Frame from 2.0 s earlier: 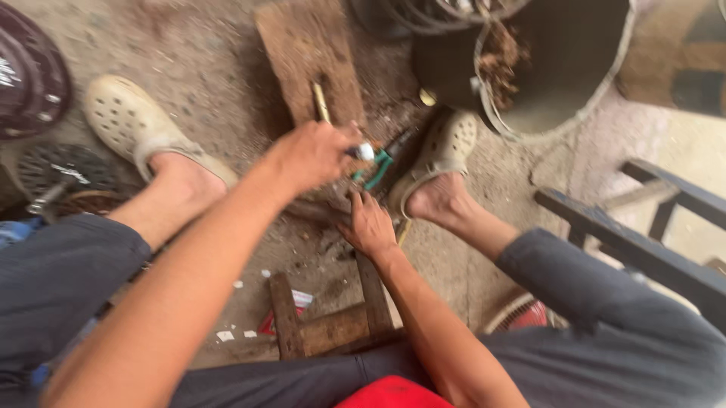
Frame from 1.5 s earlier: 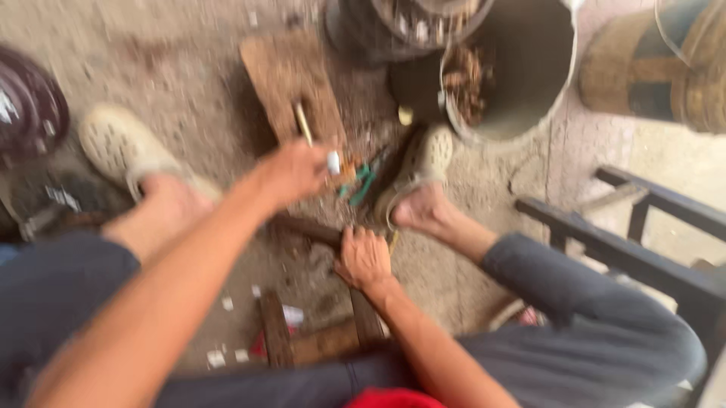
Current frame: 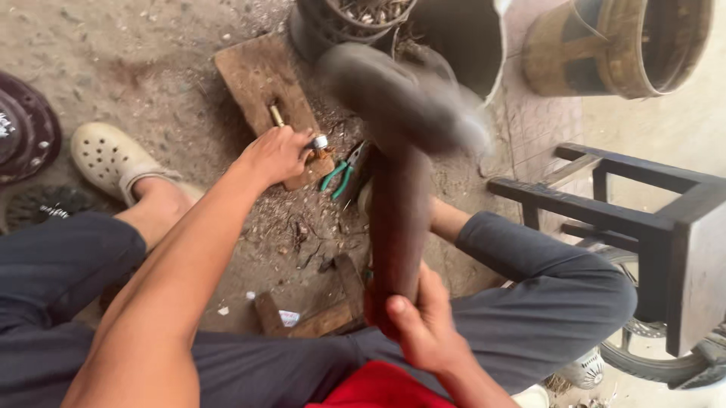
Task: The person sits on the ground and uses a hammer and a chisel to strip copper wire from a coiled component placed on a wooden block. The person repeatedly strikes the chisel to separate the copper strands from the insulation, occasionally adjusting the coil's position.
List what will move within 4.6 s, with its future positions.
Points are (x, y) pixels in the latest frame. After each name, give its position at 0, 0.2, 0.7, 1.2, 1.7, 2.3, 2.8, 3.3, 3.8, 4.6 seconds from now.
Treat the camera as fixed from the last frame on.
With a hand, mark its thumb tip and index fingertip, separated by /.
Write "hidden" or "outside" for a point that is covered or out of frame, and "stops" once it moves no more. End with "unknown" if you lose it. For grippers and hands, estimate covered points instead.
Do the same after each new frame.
ball-peen hammer with wooden handle: (400, 181) (334, 255) (436, 232) (413, 219) (390, 219) (393, 217) (389, 217) (390, 220) (396, 218) (372, 204)
chisel with blue taped handle: (314, 143) (335, 182) (290, 75) (272, 96) (272, 111) (279, 126) (289, 125) (296, 129) (303, 137) (303, 162)
left hand: (298, 157)/(304, 144) (293, 162)/(308, 144) (304, 124)/(309, 117) (311, 137)/(310, 131) (296, 124)/(290, 96) (296, 142)/(294, 130) (302, 139)/(297, 132) (305, 142)/(303, 132) (305, 152)/(293, 150) (303, 170)/(301, 171)
right hand: (404, 306)/(388, 283) (339, 289)/(335, 297) (439, 276)/(415, 276) (414, 274)/(403, 273) (399, 279)/(398, 279) (396, 271)/(396, 268) (394, 270)/(394, 266) (398, 282)/(384, 262) (392, 279)/(383, 257) (385, 256)/(396, 236)

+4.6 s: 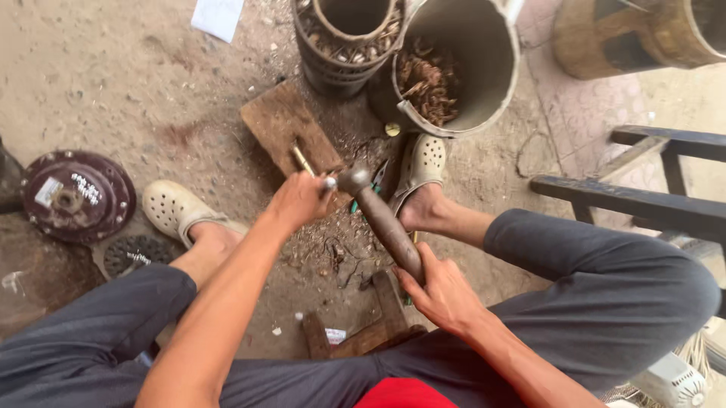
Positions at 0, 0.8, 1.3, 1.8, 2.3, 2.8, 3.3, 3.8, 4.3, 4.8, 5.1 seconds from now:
ball-peen hammer with wooden handle: (383, 223) (384, 235) (433, 236) (378, 237) (410, 215) (458, 196) (448, 216) (442, 216) (435, 210) (382, 225) (373, 223)
chisel with blue taped handle: (327, 185) (319, 200) (330, 173) (330, 191) (330, 182) (320, 171) (296, 160) (301, 160) (315, 168) (335, 193) (335, 179)
left hand: (327, 192)/(327, 193) (325, 190)/(337, 172) (322, 191)/(327, 180) (317, 191)/(326, 163) (319, 201)/(319, 179) (311, 186)/(311, 186) (317, 162)/(314, 155) (321, 159)/(315, 154) (325, 161)/(320, 143) (330, 168)/(324, 147) (326, 176)/(327, 145)
right hand: (403, 275)/(415, 252) (397, 281)/(408, 259) (402, 289)/(411, 273) (398, 285)/(419, 251) (399, 285)/(415, 268) (440, 260)/(441, 251) (434, 252)/(433, 262) (431, 248)/(430, 259) (422, 253)/(425, 256) (394, 274)/(407, 251) (392, 279)/(407, 259)

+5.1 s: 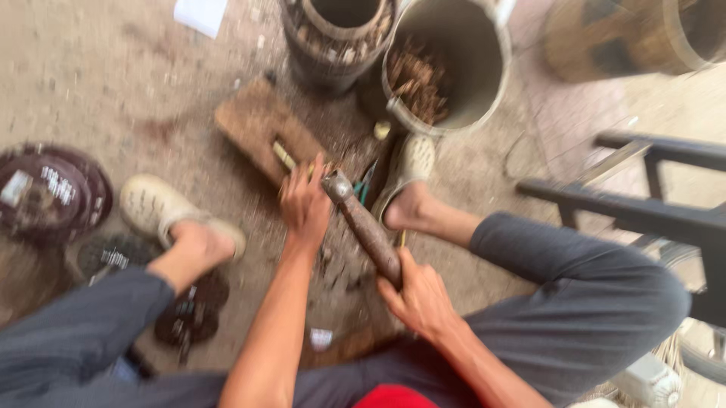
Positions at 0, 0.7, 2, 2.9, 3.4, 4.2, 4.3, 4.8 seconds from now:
ball-peen hammer with wooden handle: (365, 229) (367, 221) (399, 210) (399, 217) (397, 216) (373, 215) (390, 210) (413, 205)
chisel with blue taped handle: (327, 184) (320, 182) (299, 163) (281, 155) (290, 173) (312, 171) (307, 167) (299, 141)
left hand: (318, 181)/(319, 149) (331, 176)/(312, 150) (303, 186)/(290, 170) (287, 158)/(292, 148) (309, 173)/(309, 167) (318, 172)/(309, 160) (315, 169)/(304, 169) (310, 150)/(305, 158)
right hand: (384, 284)/(398, 265) (386, 275)/(399, 254) (392, 236)/(398, 242) (390, 246)/(398, 250) (388, 247)/(397, 250) (379, 258)/(390, 249) (389, 250)/(394, 246) (408, 229)/(408, 243)

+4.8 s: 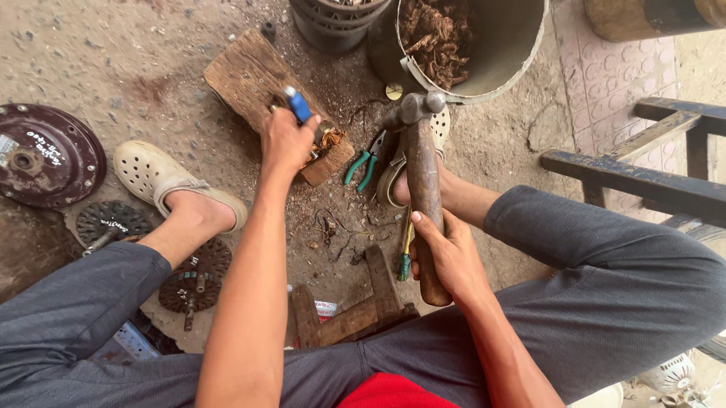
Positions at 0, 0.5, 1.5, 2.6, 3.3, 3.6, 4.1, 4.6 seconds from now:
ball-peen hammer with wooden handle: (422, 187) (416, 188) (391, 195) (403, 213) (393, 198) (393, 189) (382, 192) (400, 192)
chisel with blue taped handle: (301, 110) (252, 109) (340, 130) (286, 139) (278, 137) (255, 145) (191, 164) (289, 158)
copper-wound stator with metal shaft: (319, 143) (319, 143) (319, 143) (308, 156) (312, 151) (304, 161) (276, 180) (276, 180)
left hand: (312, 120)/(307, 129) (268, 107)/(272, 105) (337, 136)/(324, 116) (288, 169)/(276, 139) (298, 165)/(279, 142) (291, 166)/(269, 152) (204, 158)/(231, 172) (301, 156)/(300, 151)
right hand: (415, 214)/(414, 227) (409, 214)/(410, 225) (385, 227)/(391, 232) (399, 244)/(408, 244) (391, 236)/(403, 233) (392, 215)/(401, 217) (372, 198)/(380, 211) (396, 202)/(407, 213)

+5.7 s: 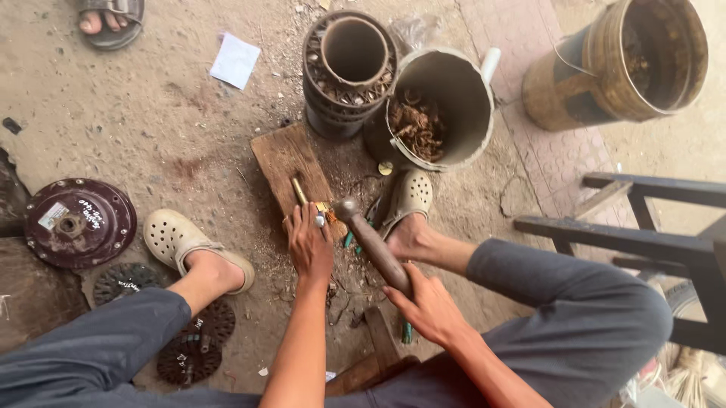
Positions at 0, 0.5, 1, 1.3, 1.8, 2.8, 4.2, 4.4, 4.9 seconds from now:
ball-peen hammer with wooden handle: (375, 249) (379, 222) (352, 239) (367, 239) (360, 240) (360, 255) (412, 232) (406, 234) (419, 238)
chisel with blue taped handle: (320, 221) (324, 201) (317, 207) (318, 202) (324, 226) (325, 223) (271, 197) (280, 195) (288, 190)
left hand: (321, 209)/(309, 191) (322, 211)/(308, 192) (320, 215)/(306, 190) (320, 215)/(303, 195) (318, 218)/(307, 197) (325, 215)/(314, 201) (286, 185)/(291, 186) (296, 186)/(301, 186) (302, 178)/(301, 176)
right hand: (386, 282)/(399, 260) (391, 282)/(403, 261) (390, 290)/(406, 251) (379, 286)/(390, 263) (383, 281)/(390, 251) (380, 304)/(395, 279) (408, 252)/(406, 265) (402, 253)/(400, 265) (416, 254)/(408, 267)

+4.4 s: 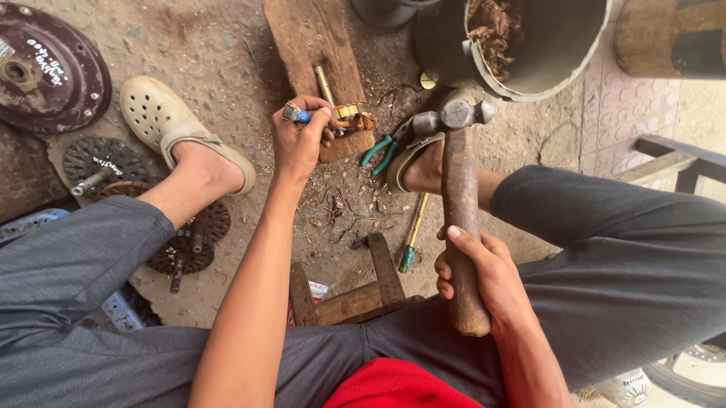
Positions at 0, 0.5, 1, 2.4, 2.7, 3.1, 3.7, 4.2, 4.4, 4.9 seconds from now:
ball-peen hammer with wooden handle: (461, 204) (477, 211) (448, 188) (458, 187) (412, 173) (447, 156) (387, 171) (319, 153) stops
chisel with blue taped handle: (303, 116) (314, 111) (349, 117) (347, 129) (344, 134) (340, 134) (340, 127) (345, 107) (358, 110) (347, 128)
copper-wound stator with metal shaft: (344, 119) (344, 119) (344, 119) (344, 119) (344, 119) (344, 119) (329, 122) (331, 122) (334, 122) (336, 117)
left hand: (326, 109)/(332, 109) (334, 98)/(333, 95) (362, 126)/(335, 106) (357, 128)/(337, 101) (353, 129)/(333, 101) (354, 136)/(336, 111) (300, 89)/(308, 80) (301, 78)/(315, 86) (300, 79)/(315, 93) (297, 73)/(310, 90)
right hand: (454, 229)/(442, 237) (468, 232)/(451, 241) (437, 259)/(448, 242) (439, 236)/(465, 219) (427, 230)/(448, 182) (444, 218)/(459, 200) (389, 201)/(411, 178) (335, 100)/(335, 92) (356, 99)/(358, 97) (330, 117)/(339, 117)

